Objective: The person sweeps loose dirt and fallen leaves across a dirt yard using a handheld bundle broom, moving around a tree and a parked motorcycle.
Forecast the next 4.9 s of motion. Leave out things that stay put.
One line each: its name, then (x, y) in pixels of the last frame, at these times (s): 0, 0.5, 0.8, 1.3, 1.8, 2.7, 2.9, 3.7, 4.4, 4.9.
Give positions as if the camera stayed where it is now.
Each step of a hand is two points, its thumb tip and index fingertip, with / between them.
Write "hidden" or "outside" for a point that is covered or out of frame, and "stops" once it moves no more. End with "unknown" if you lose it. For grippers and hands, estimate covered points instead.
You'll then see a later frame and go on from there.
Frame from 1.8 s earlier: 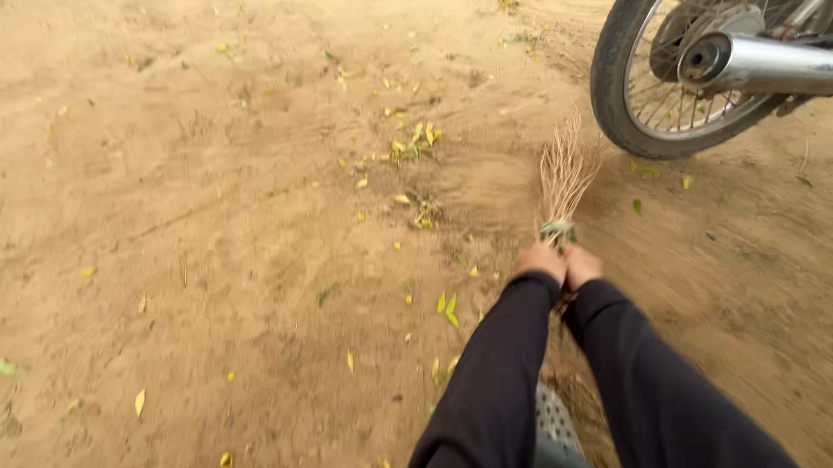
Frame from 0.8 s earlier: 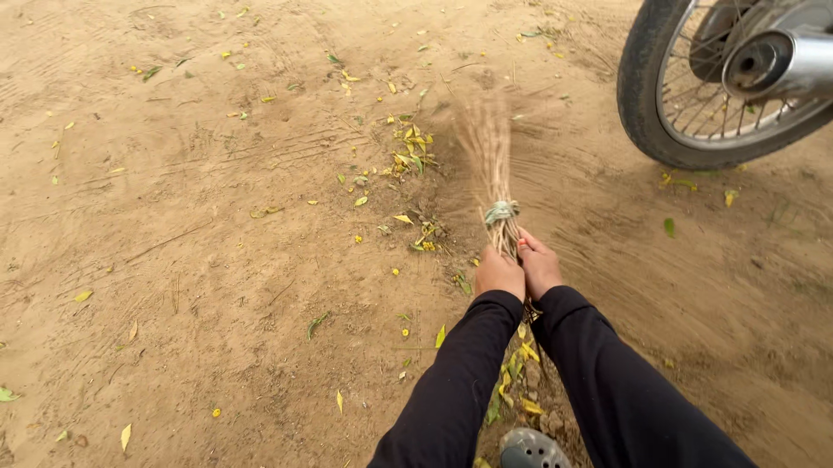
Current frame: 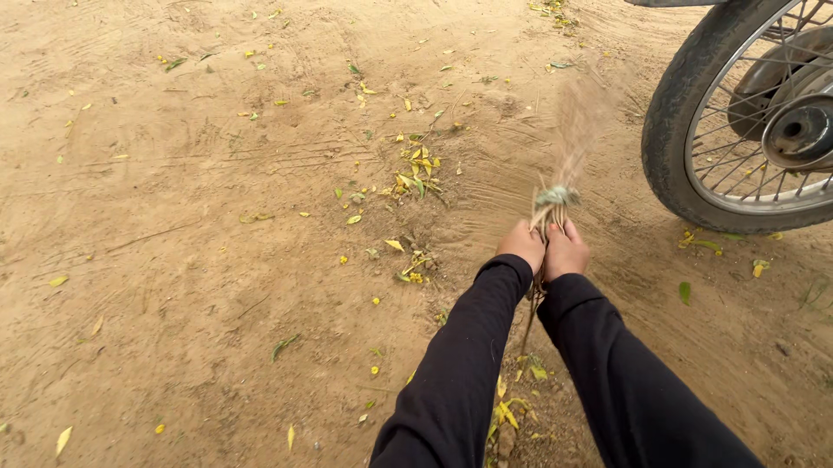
twig bundle broom: (562, 179) (509, 181) (528, 178) (473, 148) (465, 155) (438, 114) (494, 124) (509, 78) (472, 137) (532, 151)
left hand: (535, 232)/(531, 235) (505, 235)/(494, 236) (511, 226)/(492, 231) (483, 185)/(468, 202) (469, 186)/(465, 209) (436, 162)/(435, 182) (473, 158)/(461, 170) (490, 109)/(482, 127) (478, 173)/(471, 190) (506, 177)/(496, 189)
right hand: (551, 228)/(550, 215) (516, 231)/(517, 218) (515, 230)/(519, 218) (492, 199)/(483, 187) (477, 200)/(470, 190) (455, 165)/(454, 154) (488, 172)/(490, 167) (520, 133)/(524, 126) (493, 177)/(491, 173) (524, 192)/(526, 191)

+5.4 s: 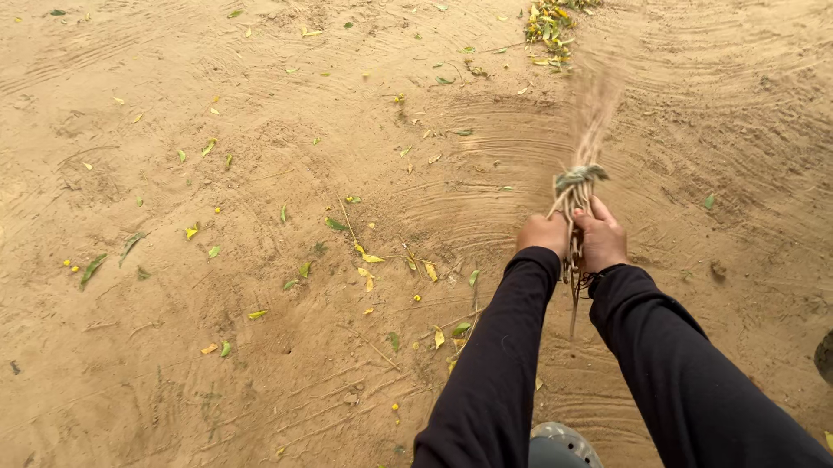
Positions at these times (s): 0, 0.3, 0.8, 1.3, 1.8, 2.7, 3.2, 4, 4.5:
twig bundle broom: (583, 161) (557, 169) (539, 140) (459, 159) (481, 165) (429, 155) (576, 116) (540, 86) (487, 75)
left hand: (557, 215)/(556, 234) (541, 219)/(536, 234) (527, 213)/(519, 218) (486, 225)/(471, 226) (480, 221)/(458, 229) (469, 190)/(473, 212) (562, 147)/(547, 160) (538, 116)/(525, 134) (494, 111)/(479, 131)
right hand: (580, 218)/(586, 200) (546, 216)/(544, 213) (542, 200)/(538, 183) (496, 202)/(488, 190) (487, 219)/(479, 208) (471, 196)/(462, 191) (568, 160)/(566, 157) (533, 139)/(530, 132) (495, 131)/(497, 116)

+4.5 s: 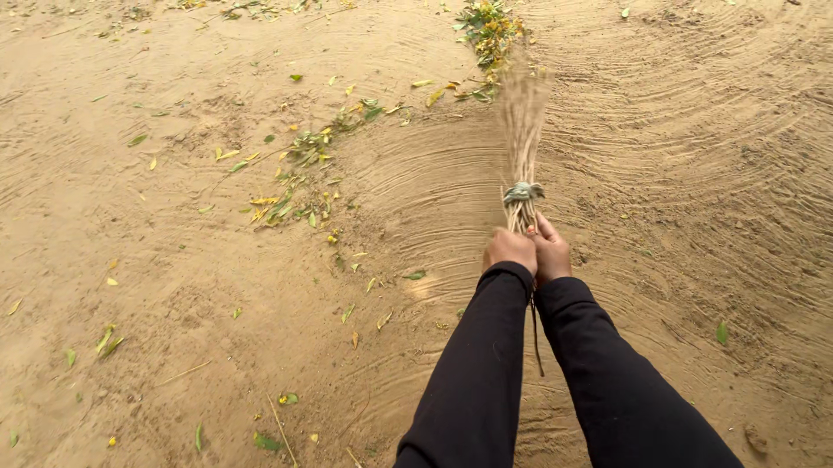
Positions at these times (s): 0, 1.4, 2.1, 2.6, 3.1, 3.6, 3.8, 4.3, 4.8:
twig bundle broom: (522, 170) (498, 162) (555, 145) (536, 114) (384, 170) (584, 116) (552, 135) (524, 110) (415, 155)
left hand: (528, 225)/(508, 242) (511, 220)/(507, 234) (557, 192)/(551, 206) (534, 174)/(533, 179) (434, 211)/(422, 215) (579, 157)/(559, 159) (563, 179)/(542, 181) (540, 172)/(532, 167) (451, 210)/(450, 212)
right hand: (527, 230)/(530, 209) (517, 214)/(512, 204) (566, 186)/(560, 183) (547, 164)/(545, 147) (439, 198)/(427, 185) (586, 160)/(578, 152) (567, 179)/(564, 169) (556, 152)/(548, 142) (457, 190)/(450, 179)

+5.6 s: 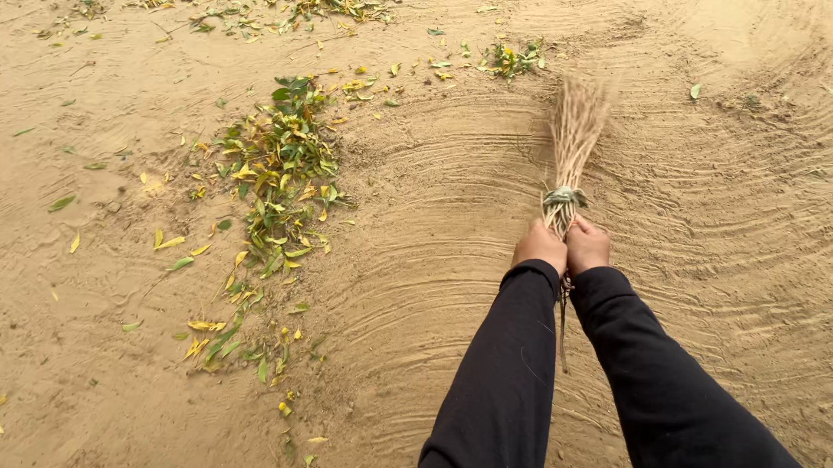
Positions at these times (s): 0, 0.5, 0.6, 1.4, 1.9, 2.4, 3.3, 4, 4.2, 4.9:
twig bundle broom: (569, 178) (613, 160) (658, 173) (594, 170) (601, 177) (647, 149) (611, 172) (603, 136) (553, 159) (482, 142)
left hand: (551, 229)/(546, 228) (611, 223)/(594, 234) (638, 230)/(621, 238) (617, 222)/(599, 227) (594, 217)/(583, 229) (625, 194)/(614, 196) (564, 205)/(562, 201) (579, 183)/(562, 184) (554, 205)/(534, 205) (490, 192)/(480, 201)
right hand: (574, 222)/(570, 209) (634, 232)/(625, 223) (671, 240)/(661, 229) (633, 225)/(625, 217) (597, 220)/(594, 216) (645, 204)/(648, 195) (585, 218)/(593, 208) (594, 184)/(594, 179) (557, 203)/(554, 201) (500, 189)/(495, 183)

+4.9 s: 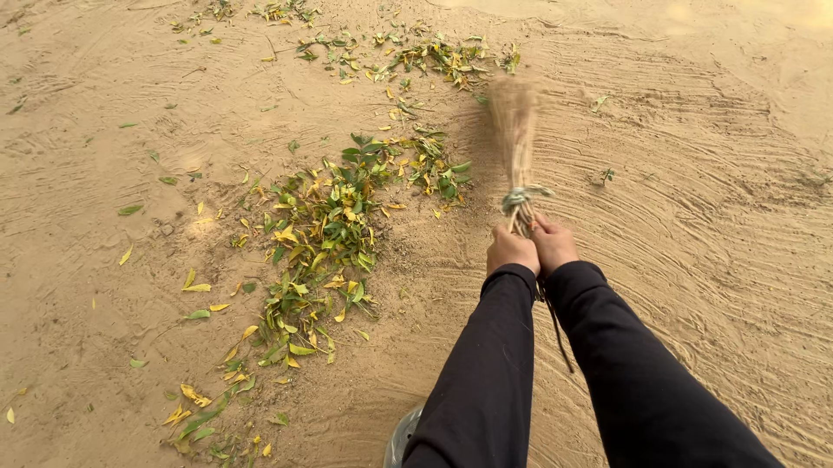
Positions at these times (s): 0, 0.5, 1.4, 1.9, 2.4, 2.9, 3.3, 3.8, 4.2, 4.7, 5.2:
twig bundle broom: (518, 177) (615, 161) (497, 167) (726, 198) (552, 178) (639, 204) (710, 208) (669, 201) outside (561, 171) (538, 122)
left hand: (521, 229)/(510, 237) (591, 221)/(580, 225) (489, 230)/(496, 236) (684, 256)/(675, 253) (572, 251)/(570, 251) (632, 264)/(629, 267) (662, 258)/(658, 259) (683, 268)/(657, 266) (821, 303)/(792, 303) (562, 226)/(562, 233) (546, 187)/(540, 188)
right hand: (533, 225)/(528, 218) (609, 223)/(613, 202) (500, 228)/(490, 216) (706, 267)/(700, 248) (591, 243)/(585, 226) (651, 266)/(640, 255) (686, 269)/(683, 258) (700, 285)/(692, 268) outside (579, 227)/(581, 216) (567, 184)/(565, 167)

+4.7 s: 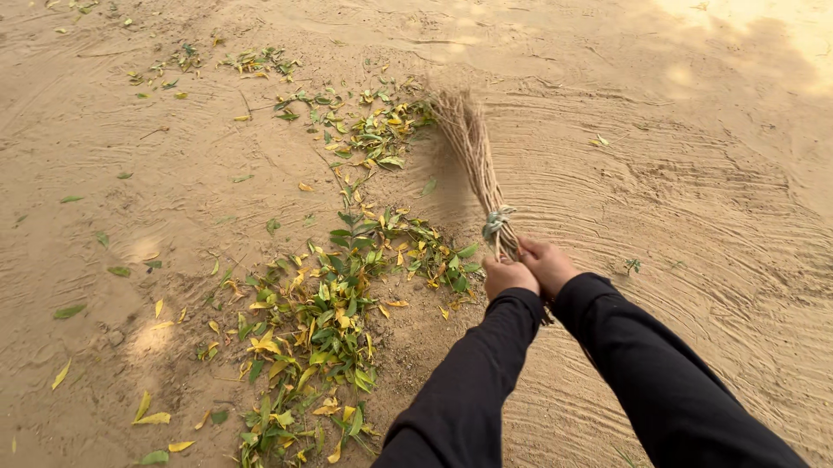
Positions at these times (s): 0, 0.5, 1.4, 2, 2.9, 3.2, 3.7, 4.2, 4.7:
twig bundle broom: (488, 199) (452, 160) (501, 165) (536, 142) (456, 155) (421, 151) (432, 173) (397, 174) (283, 172)
left hand: (504, 260)/(506, 265) (478, 228)/(471, 227) (495, 210)/(481, 210) (516, 202)/(509, 202) (457, 217)/(449, 216) (458, 215)/(454, 216) (444, 225)/(446, 229) (397, 224)/(395, 224) (318, 229)/(321, 230)
right hand: (521, 252)/(519, 238) (498, 219)/(491, 200) (506, 203)/(504, 203) (539, 199)/(537, 191) (478, 208)/(477, 196) (473, 198)/(469, 184) (455, 211)/(451, 204) (411, 210)/(408, 201) (330, 209)/(326, 197)

